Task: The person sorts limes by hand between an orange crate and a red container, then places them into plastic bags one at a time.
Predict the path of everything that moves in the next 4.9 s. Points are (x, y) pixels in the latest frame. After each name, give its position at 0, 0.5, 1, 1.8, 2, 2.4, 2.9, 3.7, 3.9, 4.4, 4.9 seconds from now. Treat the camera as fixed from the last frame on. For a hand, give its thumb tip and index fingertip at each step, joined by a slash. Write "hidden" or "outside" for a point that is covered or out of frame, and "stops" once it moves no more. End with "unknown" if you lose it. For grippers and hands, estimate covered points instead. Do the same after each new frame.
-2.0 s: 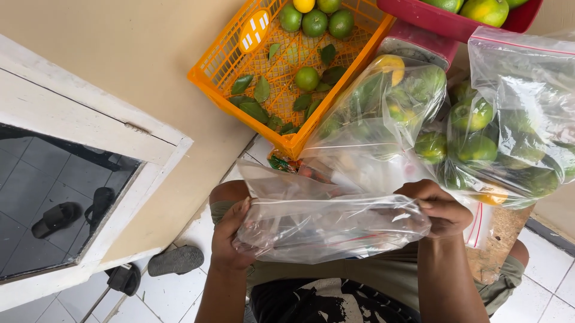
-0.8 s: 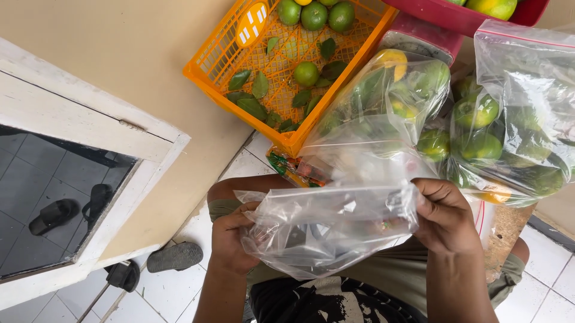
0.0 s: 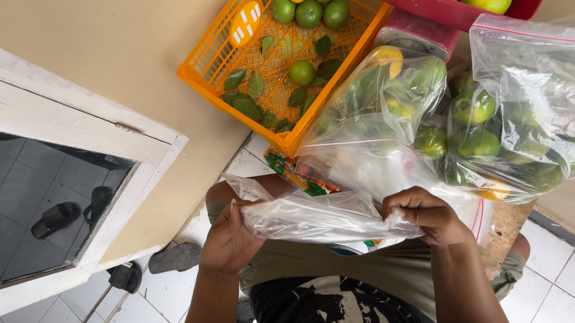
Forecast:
clear zip plastic bag: (323, 218) (346, 187) (351, 182) (403, 182) (379, 165) (343, 181) (374, 185) (349, 185) (344, 180) (356, 182) (369, 181)
left hand: (237, 206)/(261, 203) (290, 206)/(267, 216) (266, 205)/(250, 190) (329, 191)/(329, 170) (321, 196)/(334, 169) (288, 201)/(298, 161) (310, 213)/(344, 178) (295, 186)/(288, 151) (292, 184)/(284, 151) (275, 194)/(294, 194) (328, 195)/(311, 149)
right hand: (399, 211)/(385, 222) (428, 193)/(448, 194) (435, 163)/(449, 161) (434, 211)/(420, 215) (399, 153)/(415, 149) (375, 222)/(376, 146) (385, 229)/(377, 139) (404, 175)/(405, 155) (403, 169)/(400, 182) (433, 165)/(419, 178) (413, 192)/(446, 171)

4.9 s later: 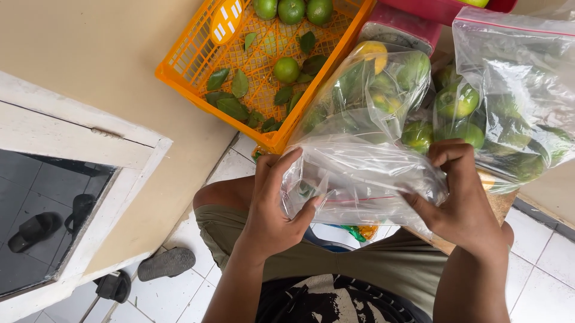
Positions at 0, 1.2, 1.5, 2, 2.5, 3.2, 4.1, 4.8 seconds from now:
clear zip plastic bag: (359, 181) (348, 163) (346, 158) (349, 157) (339, 155) (340, 141) stops
left hand: (318, 197)/(299, 151) (297, 184)/(319, 154) (302, 177)/(302, 133) (311, 169)/(302, 122) (285, 152)/(310, 113) (281, 141)/(308, 95) (294, 129)/(302, 78) (289, 138)/(302, 77)
right hand: (403, 190)/(435, 167) (356, 199)/(345, 147) (360, 194)/(341, 135) (356, 190)/(339, 133) (374, 132)/(361, 112) (361, 142)/(356, 94) outside unknown

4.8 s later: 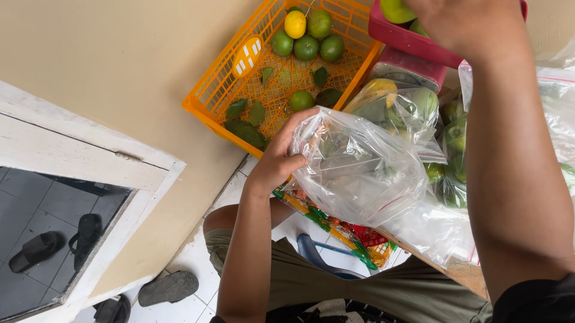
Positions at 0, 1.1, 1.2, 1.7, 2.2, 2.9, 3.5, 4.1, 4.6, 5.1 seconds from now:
clear zip plastic bag: (358, 168) (440, 208) (430, 207) (430, 211) (424, 210) (418, 205) (423, 199) (430, 207) (425, 206) (423, 204)
light green lime: hidden (390, 205) (380, 202) (407, 215) (372, 196) (387, 191) stops
green lime with stem: (434, 27) (434, 27) (434, 27) (434, 27) (434, 27) (434, 27) (434, 27) (434, 27) (434, 27) (407, 203)
left hand: (307, 166)/(320, 112) (381, 190)/(396, 162) (377, 186)/(389, 159) (370, 186)/(395, 182) (372, 191)/(390, 168) (369, 189)/(384, 154) (375, 183)/(382, 147) (377, 179)/(388, 172) (377, 183)/(390, 152) (377, 203)/(388, 149)

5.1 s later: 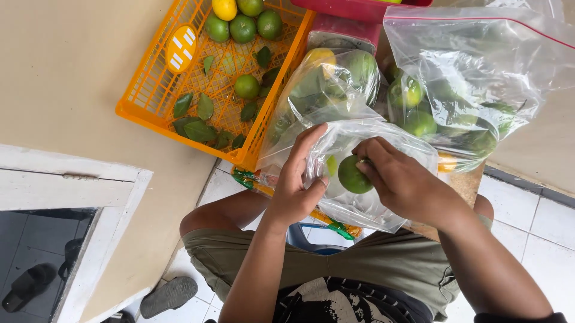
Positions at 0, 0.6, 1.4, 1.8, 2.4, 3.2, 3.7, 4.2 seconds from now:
green lime with stem: (356, 174) (337, 189) stops
yellow-green lime: outside outside outside outside outside outside (355, 152) (348, 163)
left hand: (326, 179)/(327, 123) (313, 189)/(317, 134) (312, 162)/(324, 132) (320, 165)/(327, 128) (327, 163)/(322, 126) (321, 167)/(316, 124) (327, 175)/(324, 128) (327, 178)/(324, 129)
right hand: (361, 166)/(360, 163) (345, 200)/(339, 174) (357, 190)/(352, 143) (376, 195)/(356, 142) (359, 40)/(362, 21) (382, 64)/(391, 16) (351, 173)/(355, 132) (365, 173)/(348, 161)

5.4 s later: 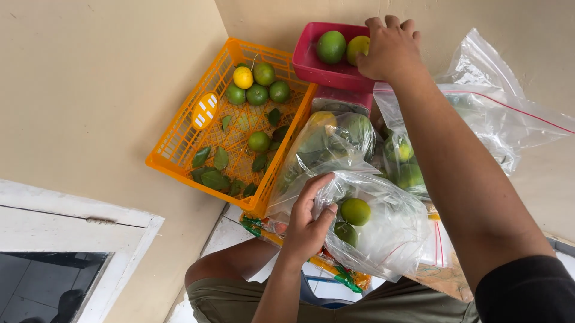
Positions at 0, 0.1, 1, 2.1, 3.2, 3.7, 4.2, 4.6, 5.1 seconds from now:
clear zip plastic bag: (373, 222) (372, 223) (357, 218) (370, 218) (370, 219) (379, 222) (375, 221) (372, 217) (380, 219)
large green lime: hidden hidden (369, 210) (369, 235) stops
yellowish lime: (359, 50) (359, 50) (359, 50) (359, 50) (359, 50) (355, 49) (396, 125) (374, 209) (381, 211)
left hand: (333, 204)/(334, 174) (331, 207)/(333, 176) (324, 209)/(326, 175) (326, 222)/(331, 178) (325, 217)/(328, 174) (333, 220)/(338, 177) (329, 220)/(329, 178) (329, 228)/(331, 178) (324, 227)/(343, 200)
right hand: (356, 55)/(369, 24) (350, 65)/(368, 30) (356, 232)/(359, 195) (382, 250)/(369, 228) (367, 197)/(356, 161) (350, 69)/(356, 31) (378, 187)/(373, 149) (376, 232)/(374, 197) (393, 225)/(389, 212)

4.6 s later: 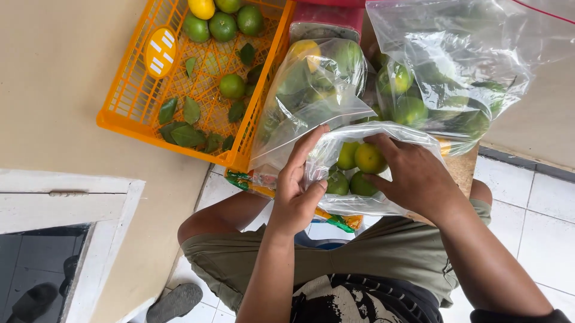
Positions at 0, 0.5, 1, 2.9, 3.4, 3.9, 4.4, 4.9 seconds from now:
clear zip plastic bag: (370, 169) (379, 169) (376, 171) (369, 176) (355, 178) (360, 178) stops
yellowish lime: (370, 157) (378, 158) (373, 162) (381, 166) stops
deep green lime: hidden hidden hidden outside (380, 180) (319, 172) stops
left hand: (322, 184)/(321, 127) (316, 183)/(336, 152) (316, 190)/(328, 143) (316, 175)/(314, 128) (308, 177)/(312, 136) (309, 181)/(309, 135) (311, 178)/(310, 132) (318, 172)/(315, 131)
right hand: (373, 181)/(370, 143) (390, 171)/(386, 158) (383, 181)/(372, 168) outside (361, 196)/(372, 152) (340, 173)/(332, 152) (339, 191)/(319, 187) (405, 167)/(416, 173)

